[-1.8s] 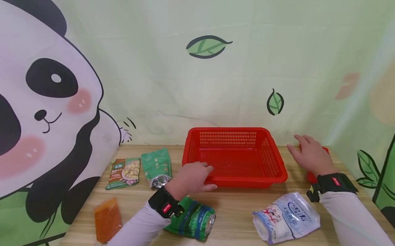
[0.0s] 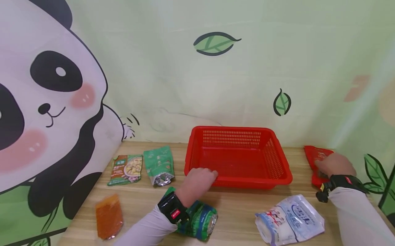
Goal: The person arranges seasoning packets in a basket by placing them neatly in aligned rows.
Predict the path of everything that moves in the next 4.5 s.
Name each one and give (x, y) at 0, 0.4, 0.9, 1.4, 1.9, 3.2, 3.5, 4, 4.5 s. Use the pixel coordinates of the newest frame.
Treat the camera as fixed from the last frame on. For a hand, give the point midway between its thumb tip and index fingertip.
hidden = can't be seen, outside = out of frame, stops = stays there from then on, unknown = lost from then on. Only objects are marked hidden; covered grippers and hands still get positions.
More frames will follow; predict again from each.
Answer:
red dried chili pouch: (320, 165) (320, 164) (320, 164) (320, 164) (321, 164) (318, 157) (314, 152) (305, 147) (294, 142)
right hand: (312, 164) (311, 166) (311, 167) (310, 169) (309, 170) (309, 162) (305, 157) (297, 153) (289, 151)

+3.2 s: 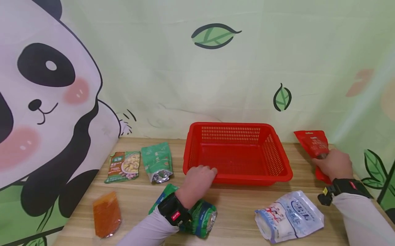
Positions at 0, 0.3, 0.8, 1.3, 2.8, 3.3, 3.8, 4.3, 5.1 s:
red dried chili pouch: (318, 153) (314, 148) (305, 144) (295, 138) (264, 142) (254, 148) (246, 154) (242, 155) (236, 154)
left hand: (210, 176) (210, 176) (210, 176) (210, 176) (210, 176) (210, 176) (211, 176) (226, 168) (234, 154)
right hand: (309, 158) (305, 154) (297, 150) (289, 147) (262, 151) (254, 156) (247, 160) (243, 162) (238, 161)

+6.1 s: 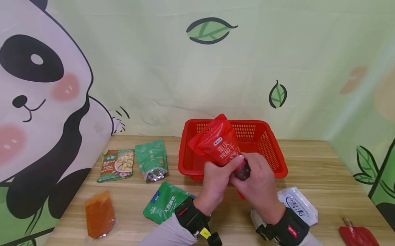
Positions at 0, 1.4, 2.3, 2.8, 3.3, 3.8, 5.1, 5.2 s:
red dried chili pouch: (226, 152) (228, 159) (239, 180) (240, 179) (255, 170) (270, 155) (272, 129) (271, 128)
left hand: (228, 148) (228, 151) (240, 170) (240, 172) (234, 180) (219, 167) (207, 174) (207, 174)
right hand: (228, 161) (235, 162) (231, 163) (233, 159) (249, 148) (265, 136) (266, 115) (265, 116)

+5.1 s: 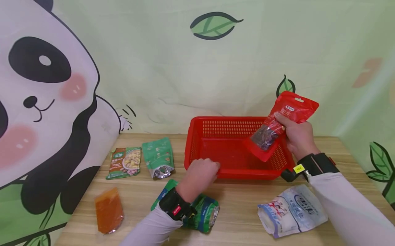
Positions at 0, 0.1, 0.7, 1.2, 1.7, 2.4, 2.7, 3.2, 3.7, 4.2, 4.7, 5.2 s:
red dried chili pouch: (280, 126) (279, 125) (272, 127) (267, 131) (268, 131) (268, 134) stops
right hand: (273, 112) (272, 112) (264, 117) (261, 122) (261, 124) (259, 134) (262, 133) (261, 134) (260, 134) (260, 134) (260, 135) (271, 135)

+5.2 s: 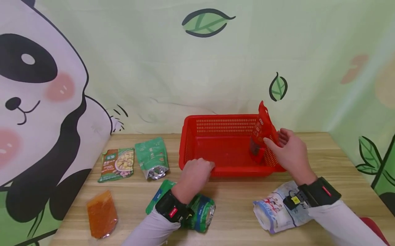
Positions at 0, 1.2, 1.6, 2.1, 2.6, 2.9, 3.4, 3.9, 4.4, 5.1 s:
white and blue salt pouch: (285, 207) (285, 207) (282, 208) (282, 208) (282, 208) (282, 207) (281, 206) (282, 201) (281, 198) (275, 194)
left hand: (209, 169) (210, 171) (210, 170) (210, 170) (209, 169) (210, 169) (209, 170) (210, 170) (234, 180) (248, 184)
right hand: (265, 133) (267, 204) (266, 205) (267, 205) (269, 205) (270, 204) (268, 202) (267, 197) (266, 194) (261, 191)

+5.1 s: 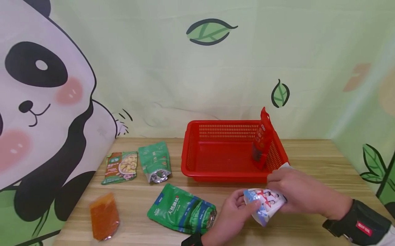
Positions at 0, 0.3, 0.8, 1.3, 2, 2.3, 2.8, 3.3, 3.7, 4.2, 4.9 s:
white and blue salt pouch: (276, 198) (273, 197) (271, 194) (267, 180) (261, 172) (262, 173) (265, 172) (260, 169) (250, 160) (244, 135) (233, 133)
left hand: (249, 189) (256, 190) (254, 188) (246, 181) (238, 174) (240, 177) (243, 178) (241, 180) (235, 177) (215, 173) (206, 174)
right hand: (262, 196) (260, 197) (257, 193) (256, 181) (276, 156) (264, 156) (258, 158) (254, 153) (243, 145) (238, 122) (227, 123)

